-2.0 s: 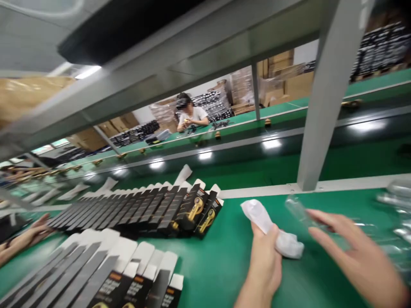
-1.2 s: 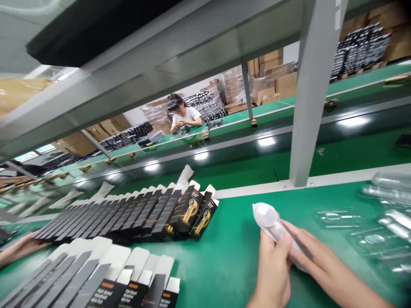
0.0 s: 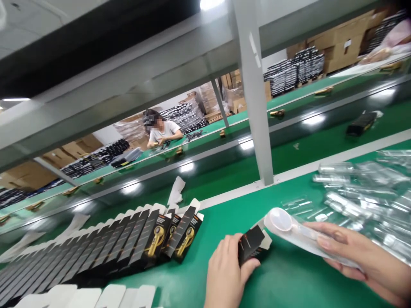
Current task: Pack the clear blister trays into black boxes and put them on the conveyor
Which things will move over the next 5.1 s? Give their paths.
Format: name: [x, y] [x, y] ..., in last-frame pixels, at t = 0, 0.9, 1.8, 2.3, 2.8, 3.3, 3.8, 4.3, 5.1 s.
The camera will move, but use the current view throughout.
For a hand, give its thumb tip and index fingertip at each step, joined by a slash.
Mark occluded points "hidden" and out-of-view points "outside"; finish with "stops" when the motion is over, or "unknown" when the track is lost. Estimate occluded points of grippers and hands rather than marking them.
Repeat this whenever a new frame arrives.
white-wrapped handheld fan: [305, 237] [305, 275] hidden hidden hidden hidden hidden hidden hidden
clear blister tray: [318, 240] [310, 272] hidden hidden hidden hidden hidden hidden hidden
black fan box: [250, 245] [276, 276] [246, 159] stops
white-wrapped handheld fan: [177, 191] [177, 191] [177, 191] [177, 191] [211, 181] [214, 198] [263, 228] [282, 236] [302, 257]
clear blister tray: hidden hidden hidden hidden hidden [291, 229] [275, 238] [296, 246] [310, 253]
black fan box: [186, 234] [186, 234] [195, 224] [233, 252] [228, 255] [228, 255] [228, 255] [228, 255] [254, 266]
left hand: [256, 262]/[243, 239] outside/[267, 261] [193, 233]/[187, 221] [232, 241]/[226, 217] [213, 176]/[210, 176] [224, 195]/[220, 191] [265, 235]/[254, 221] [291, 254]/[271, 229] [271, 287]/[244, 249]
right hand: [313, 235]/[299, 223] [305, 285]/[291, 276] [240, 176]/[241, 177] [289, 215]/[279, 205] [298, 233]/[283, 212] [297, 244]/[282, 222] [284, 263]/[271, 241] [297, 253]/[282, 230] [309, 249]/[300, 253]

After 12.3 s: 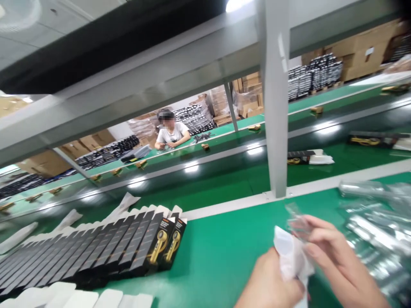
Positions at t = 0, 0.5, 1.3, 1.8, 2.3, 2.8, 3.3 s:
white-wrapped handheld fan: [292, 261] [330, 305] [265, 244] [274, 253] [286, 245] [294, 237] [302, 267]
clear blister tray: [299, 222] [291, 225] [279, 259] [289, 258] [295, 242] [303, 237] [310, 268]
black fan box: [159, 242] [159, 242] [159, 242] [159, 242] [160, 244] [240, 254] [250, 261]
left hand: [295, 276]/[296, 253] [325, 306]/outside [270, 248]/[261, 235] [282, 260]/[272, 237] [161, 236]/[148, 239] [231, 260]/[225, 236] [254, 275]/[237, 249]
right hand: [310, 251]/[305, 246] [307, 233]/[304, 232] [281, 272]/[271, 251] [287, 263]/[275, 236] [298, 244]/[285, 226] [303, 237]/[289, 222] [313, 265]/[294, 252]

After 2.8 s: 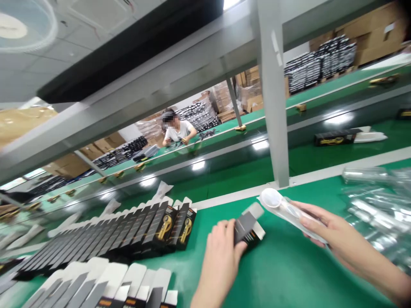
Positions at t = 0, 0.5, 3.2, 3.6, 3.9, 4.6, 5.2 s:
white-wrapped handheld fan: [290, 214] [298, 239] hidden hidden hidden hidden hidden
clear blister tray: [302, 217] [307, 242] hidden hidden hidden hidden hidden
black fan box: [245, 233] [253, 238] [252, 168] stops
white-wrapped handheld fan: [161, 192] [161, 192] [236, 196] [264, 220] [263, 223] [272, 215] [286, 212]
clear blister tray: hidden hidden [301, 213] [277, 232] [278, 236] [295, 227] [298, 220]
black fan box: [184, 227] [184, 227] [184, 227] [184, 227] [184, 227] [184, 227] [226, 218]
left hand: [237, 239]/[231, 220] [258, 251]/[242, 230] [237, 193]/[243, 202] [267, 222]/[266, 216] [251, 222]/[269, 217] [281, 234]/[267, 214] [227, 227]/[220, 216]
right hand: [301, 217]/[290, 206] [309, 239]/[294, 231] [309, 229]/[314, 231] [281, 237]/[272, 223] [279, 245]/[270, 230] [293, 234]/[284, 217] [297, 217]/[289, 211]

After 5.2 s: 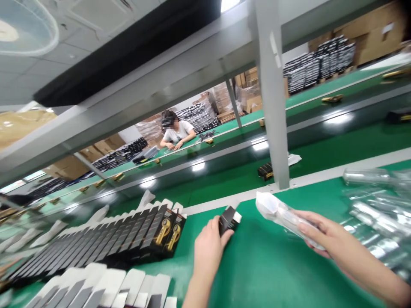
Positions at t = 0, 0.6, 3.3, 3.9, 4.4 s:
white-wrapped handheld fan: [286, 218] [296, 247] hidden hidden hidden
clear blister tray: [299, 224] [305, 245] hidden hidden hidden
black fan box: [226, 222] [259, 247] [251, 171] stops
white-wrapped handheld fan: [146, 200] [146, 200] [241, 237] [263, 242] [276, 226]
clear blister tray: hidden hidden [287, 231] [291, 221] [292, 214]
left hand: [226, 231]/[219, 220] [273, 276]/[254, 237] [238, 222]/[243, 227] [256, 227]/[254, 224] [280, 233]/[262, 215]
right hand: [298, 221]/[289, 215] [303, 244]/[296, 241] [300, 245]/[297, 238] [299, 230]/[293, 218] [298, 225]/[293, 214]

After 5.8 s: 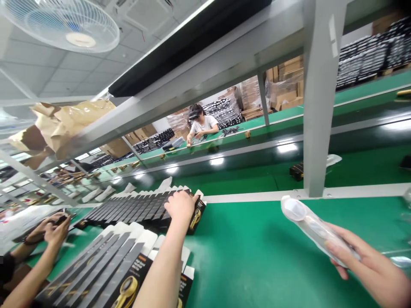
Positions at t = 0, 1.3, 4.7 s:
white-wrapped handheld fan: [315, 228] [320, 246] hidden
clear blister tray: [326, 235] [333, 248] hidden
black fan box: [186, 208] [273, 236] [280, 169]
white-wrapped handheld fan: [164, 186] [164, 186] [260, 231]
left hand: [195, 194]/[188, 192] [286, 254]/[269, 226] [252, 211]/[255, 210]
right hand: [330, 241]/[320, 227] [333, 244]/[322, 244] [330, 286]/[302, 278]

